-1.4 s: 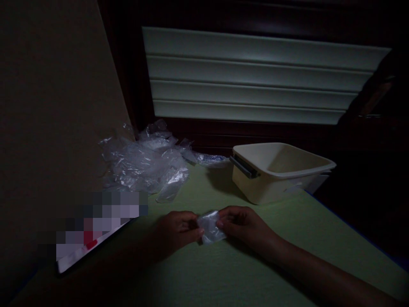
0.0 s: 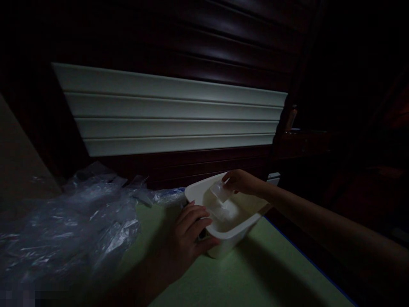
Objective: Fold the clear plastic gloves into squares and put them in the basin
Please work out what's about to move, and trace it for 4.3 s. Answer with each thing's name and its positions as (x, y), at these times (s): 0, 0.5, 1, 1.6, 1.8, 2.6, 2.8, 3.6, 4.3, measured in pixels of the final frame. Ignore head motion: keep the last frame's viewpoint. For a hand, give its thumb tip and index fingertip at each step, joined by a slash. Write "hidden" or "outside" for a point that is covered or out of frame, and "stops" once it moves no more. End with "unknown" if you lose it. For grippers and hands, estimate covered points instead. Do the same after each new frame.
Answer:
folded clear plastic glove: (221, 192) (217, 218) (215, 221) (213, 224) (212, 224) (211, 220) (209, 221) hidden hidden
cream plastic basin: (227, 212) (229, 224) (229, 223) (230, 223) (230, 223) (231, 222) (231, 219) (236, 204) (236, 204)
loose clear plastic glove: (120, 239) (120, 239) (120, 239) (120, 239) (120, 239) (120, 239) (120, 239) (120, 239) (134, 239)
left hand: (219, 244)/(214, 224) (216, 278)/(209, 244) (214, 276)/(207, 244) (214, 271)/(208, 243) (214, 271)/(207, 242) (212, 273)/(207, 244) (214, 273)/(208, 244) (140, 285)/(144, 259) (82, 300)/(95, 279)
right hand: (220, 184)/(220, 184) (214, 211)/(214, 208) (214, 221)/(214, 218) (232, 236)/(229, 236) (229, 233)/(224, 234) (220, 222)/(219, 225) (214, 231)/(213, 226) (171, 245)/(167, 225) (118, 287)/(121, 267)

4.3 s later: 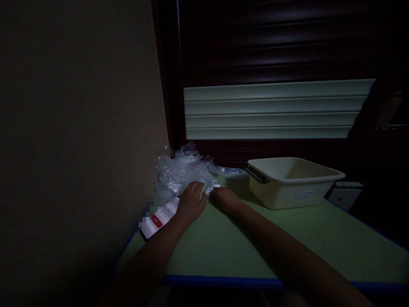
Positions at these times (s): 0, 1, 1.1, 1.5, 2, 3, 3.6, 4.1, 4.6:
loose clear plastic glove: (210, 188) (224, 207) (223, 206) (220, 197) (221, 201) (221, 199) (225, 227) (223, 219) (228, 211)
left hand: (203, 192)/(207, 187) (222, 200)/(216, 195) (221, 200)/(215, 194) (215, 195)/(211, 195) (215, 200)/(215, 197) (205, 188)/(206, 193) (226, 204)/(221, 203) (216, 193)/(210, 199) (220, 199)/(214, 201)
right hand: (209, 202)/(208, 195) (226, 197)/(225, 201) (227, 197)/(228, 201) (231, 190)/(232, 196) (225, 200)/(231, 196) (237, 192)/(238, 193) (229, 197)/(228, 196) (231, 197)/(233, 188) (244, 183)/(244, 186)

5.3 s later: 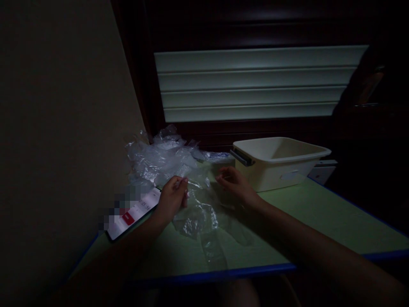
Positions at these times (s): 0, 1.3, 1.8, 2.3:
loose clear plastic glove: (204, 215) (207, 218) (221, 222) (214, 219)
left hand: (191, 178)/(187, 186) (193, 180)/(191, 187) (197, 194)/(200, 190) (204, 208)/(204, 197)
right hand: (216, 176)/(218, 174) (220, 182)/(218, 174) (217, 181)/(217, 176) (209, 198)/(205, 201)

